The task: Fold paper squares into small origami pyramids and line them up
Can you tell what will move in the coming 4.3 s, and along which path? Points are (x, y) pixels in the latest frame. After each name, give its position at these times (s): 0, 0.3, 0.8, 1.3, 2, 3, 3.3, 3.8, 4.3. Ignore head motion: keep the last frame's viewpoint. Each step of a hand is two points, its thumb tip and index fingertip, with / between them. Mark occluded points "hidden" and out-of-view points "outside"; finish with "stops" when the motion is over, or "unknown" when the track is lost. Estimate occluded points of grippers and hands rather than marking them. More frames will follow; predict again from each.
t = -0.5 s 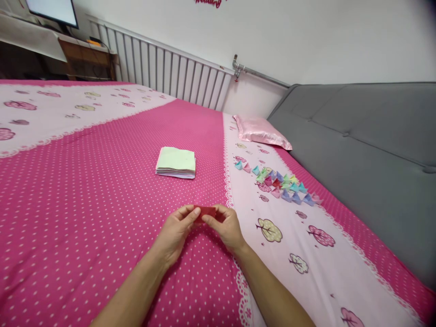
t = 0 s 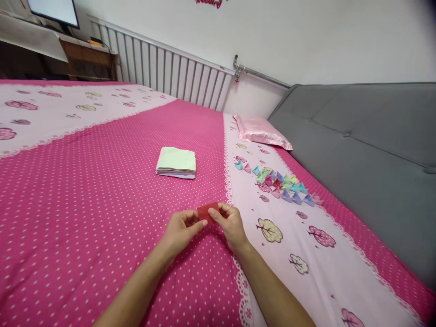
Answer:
left hand: (211, 221)/(210, 220) (210, 221)/(212, 218) (212, 221)/(212, 219) (205, 214)/(201, 210) (204, 212)/(203, 211) (195, 207)/(199, 212) (201, 209)/(201, 207) (203, 213)/(203, 209) (200, 210)/(204, 207)

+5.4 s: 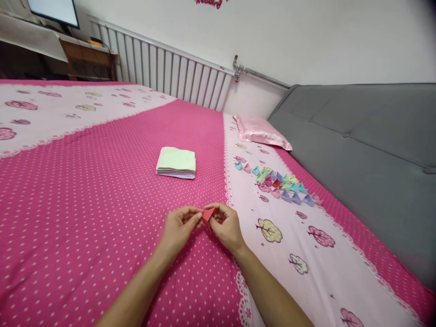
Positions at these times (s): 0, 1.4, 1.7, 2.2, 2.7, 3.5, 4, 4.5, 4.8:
left hand: (205, 214)/(204, 214) (204, 215)/(201, 202) (209, 219)/(206, 218) (207, 221)/(202, 228) (206, 221)/(202, 228) (205, 218)/(202, 220) (199, 215)/(199, 213) stops
right hand: (206, 215)/(204, 209) (206, 216)/(205, 210) (207, 213)/(212, 201) (207, 212)/(206, 212) (208, 211)/(208, 215) (208, 211)/(207, 207) (203, 215)/(200, 213) stops

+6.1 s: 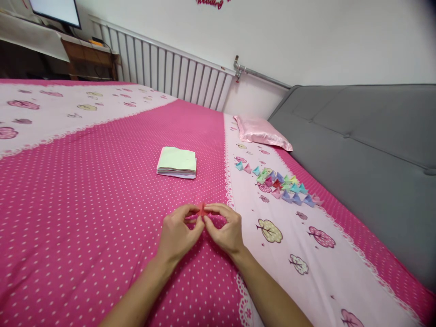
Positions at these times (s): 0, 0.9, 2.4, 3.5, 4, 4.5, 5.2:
red origami paper: (202, 212) (202, 213) (197, 212) (196, 214) (197, 215) (198, 217) (197, 220)
left hand: (202, 218)/(202, 210) (193, 208)/(196, 208) (191, 206)/(195, 209) (194, 209)/(196, 211) (198, 212)/(197, 212) (200, 214)/(197, 213) (202, 211)/(203, 215)
right hand: (208, 217)/(203, 209) (216, 210)/(209, 207) (208, 220)/(197, 215) (208, 220)/(199, 213) (207, 225)/(195, 216) (208, 225)/(197, 218) (202, 222)/(198, 217)

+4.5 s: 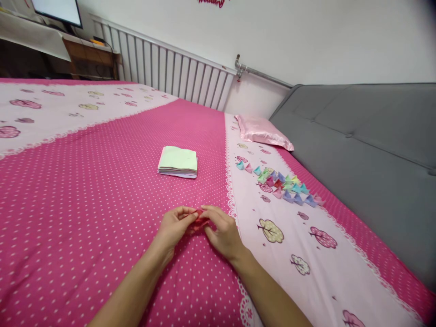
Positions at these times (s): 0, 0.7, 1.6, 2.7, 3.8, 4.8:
right hand: (209, 224)/(198, 218) (203, 222)/(199, 216) (199, 223)/(196, 218) (200, 221)/(201, 211) (200, 219)/(198, 210) (207, 215)/(199, 217)

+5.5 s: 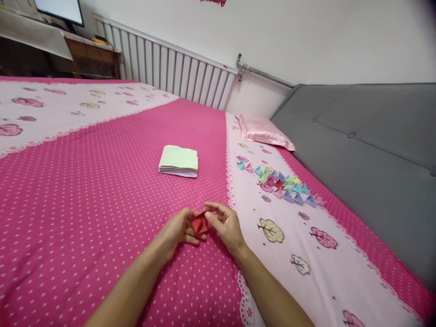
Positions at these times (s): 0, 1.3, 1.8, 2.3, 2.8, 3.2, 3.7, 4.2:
red origami paper: (200, 223) (224, 201) (224, 199) (228, 193) (253, 185) (269, 185) stops
left hand: (196, 214)/(205, 219) (197, 206)/(194, 207) (202, 213)/(193, 206) (204, 214)/(195, 206) (203, 216)/(196, 208) stops
right hand: (207, 214)/(205, 205) (236, 196)/(233, 191) (233, 202)/(228, 199) (235, 198)/(232, 197) (260, 192)/(257, 191) (276, 189)/(273, 188) (275, 188)/(273, 185) (287, 238)/(293, 231)

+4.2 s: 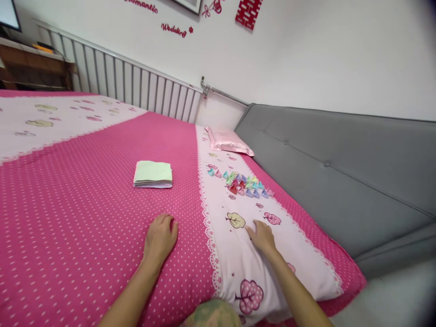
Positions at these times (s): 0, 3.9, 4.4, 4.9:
right hand: (248, 227)/(253, 221) (258, 266)/(262, 251) (256, 261)/(259, 247) (256, 266)/(260, 251)

